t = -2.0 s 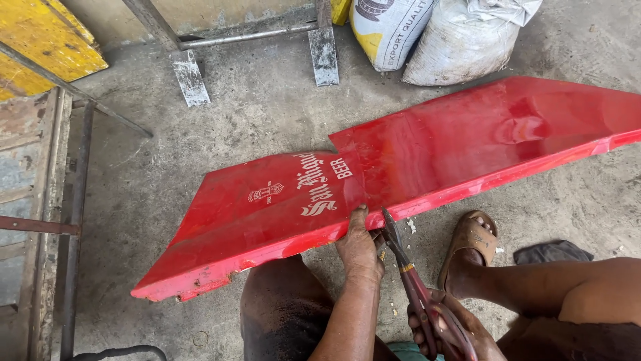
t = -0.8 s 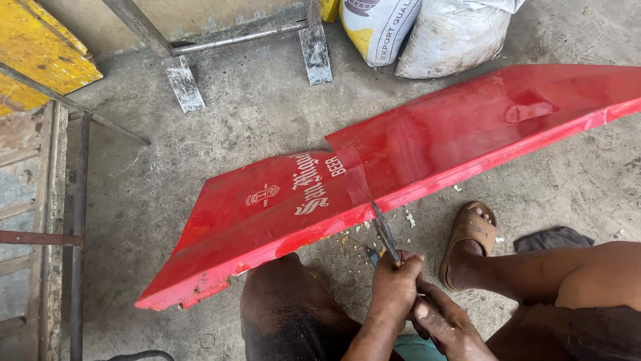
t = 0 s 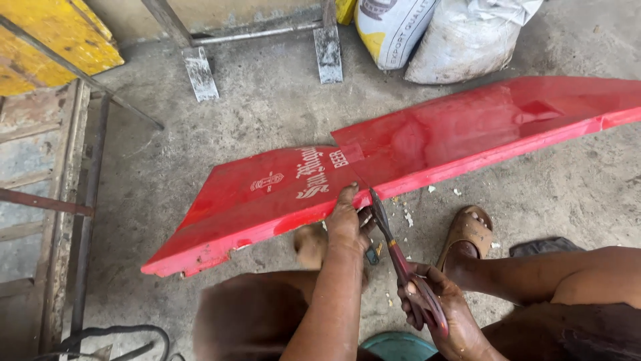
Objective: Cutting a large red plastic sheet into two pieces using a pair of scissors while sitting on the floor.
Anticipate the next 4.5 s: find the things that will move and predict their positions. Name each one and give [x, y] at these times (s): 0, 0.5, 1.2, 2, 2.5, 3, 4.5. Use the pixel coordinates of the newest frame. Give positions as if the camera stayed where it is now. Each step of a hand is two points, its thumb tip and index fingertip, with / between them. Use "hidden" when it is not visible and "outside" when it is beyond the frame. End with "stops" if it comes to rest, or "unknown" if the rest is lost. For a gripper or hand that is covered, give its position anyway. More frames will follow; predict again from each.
red San Miguel Beer sheet: [376, 160] [381, 162] [380, 167] [380, 167] [386, 170] stops
large red-handled scissors: [401, 263] [397, 273] [388, 288] [394, 288] [397, 290] [399, 288] [408, 284]
left hand: [352, 185]/[357, 182] [352, 208]/[361, 208] [351, 215]/[358, 215] [360, 216]/[368, 217] [411, 285]/[400, 266] [408, 281]/[401, 268] [345, 222]/[347, 222]
right hand: [409, 283]/[405, 267] [403, 294]/[399, 287] [389, 314]/[393, 297] [393, 319]/[394, 297] [398, 320]/[401, 298] [419, 297]/[405, 293] [456, 318]/[412, 298]

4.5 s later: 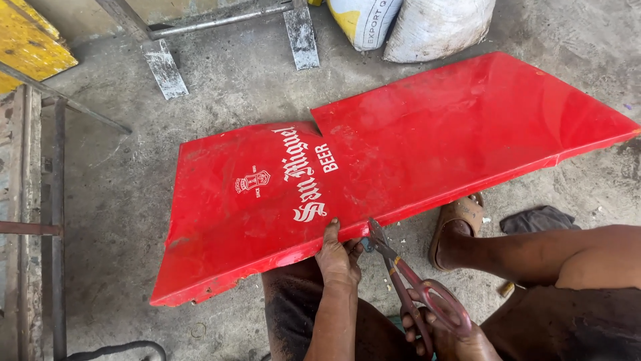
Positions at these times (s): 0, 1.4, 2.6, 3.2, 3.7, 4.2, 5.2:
large red-handled scissors: [406, 279] [393, 285] stops
left hand: [336, 223]/[337, 223] [398, 278]/[397, 266] [342, 239]/[357, 241] [346, 225]/[344, 225] [344, 229]/[345, 229] [408, 265]/[394, 257] [335, 234]/[344, 236]
right hand: [457, 309]/[411, 291] [421, 300]/[396, 292] [407, 298]/[396, 297] [402, 308]/[401, 294] [393, 304]/[395, 293] [393, 309]/[395, 297] [397, 308]/[391, 299]

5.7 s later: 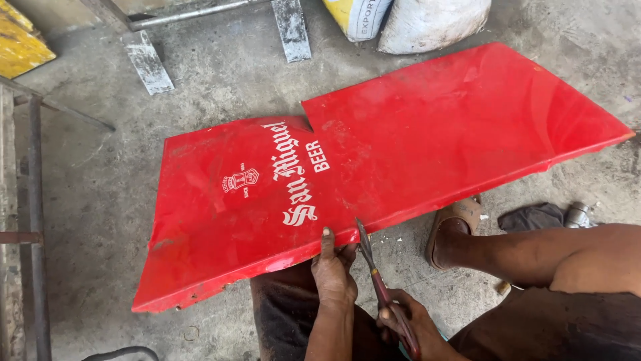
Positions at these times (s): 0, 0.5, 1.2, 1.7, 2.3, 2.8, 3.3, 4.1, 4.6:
left hand: [325, 230]/[333, 232] [395, 268]/[378, 256] [390, 281]/[386, 264] [388, 273]/[386, 272] [390, 266]/[389, 275] [374, 252]/[384, 272] [310, 233]/[328, 234] [314, 230]/[325, 231] [316, 236]/[329, 236]
right hand: [383, 309]/[377, 301] [385, 307]/[379, 298] [399, 291]/[382, 296] [400, 292]/[391, 292] [400, 297]/[392, 295] [399, 294]/[396, 295] [379, 310]/[380, 292] [389, 302]/[386, 294] [370, 315]/[372, 288]

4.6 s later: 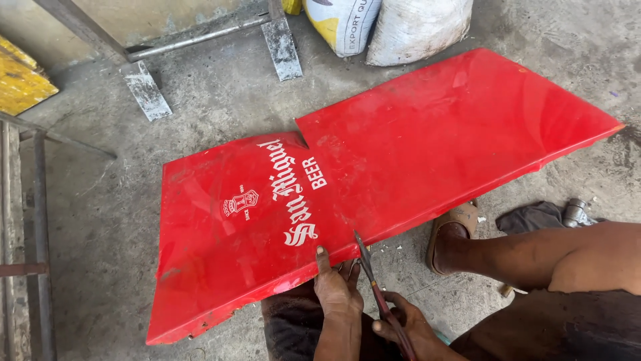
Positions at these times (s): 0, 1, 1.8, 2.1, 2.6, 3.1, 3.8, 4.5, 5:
large red-handled scissors: [380, 297] [382, 294] [386, 298] [383, 287] [380, 286] [391, 289] [398, 288] [396, 288] [388, 289]
left hand: [317, 249]/[331, 249] [387, 292]/[378, 280] [393, 285]/[386, 287] [380, 261]/[384, 276] [212, 317]/[223, 315] [207, 291]/[227, 288] [220, 291]/[238, 294] [332, 241]/[340, 240] [333, 247]/[338, 243]
right hand: [374, 327]/[376, 299] [404, 297]/[377, 298] [400, 298]/[387, 306] [402, 291]/[394, 309] [401, 288]/[391, 307] [418, 292]/[405, 310] [434, 298]/[409, 304] [411, 308]/[398, 302] [385, 312]/[385, 311]

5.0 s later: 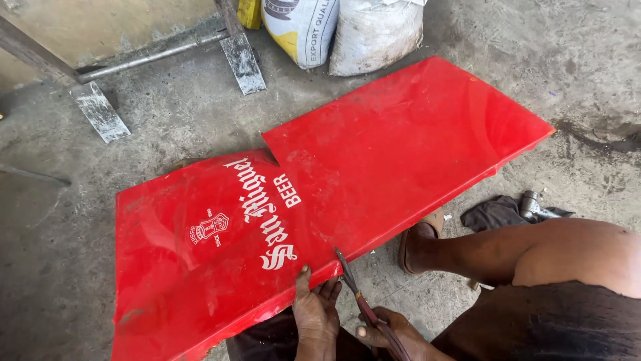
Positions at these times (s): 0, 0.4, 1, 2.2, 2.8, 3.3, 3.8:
left hand: [305, 270]/[310, 265] [309, 271]/[319, 266] [370, 307]/[366, 297] [380, 298]/[374, 302] [372, 287]/[372, 298] [371, 291]/[372, 300] [298, 272]/[313, 271]
right hand: [363, 332]/[364, 329] [358, 337]/[366, 336] [364, 345]/[368, 328] [381, 320]/[374, 318] [387, 319]/[383, 315] [388, 322]/[377, 324] [371, 338]/[370, 325]

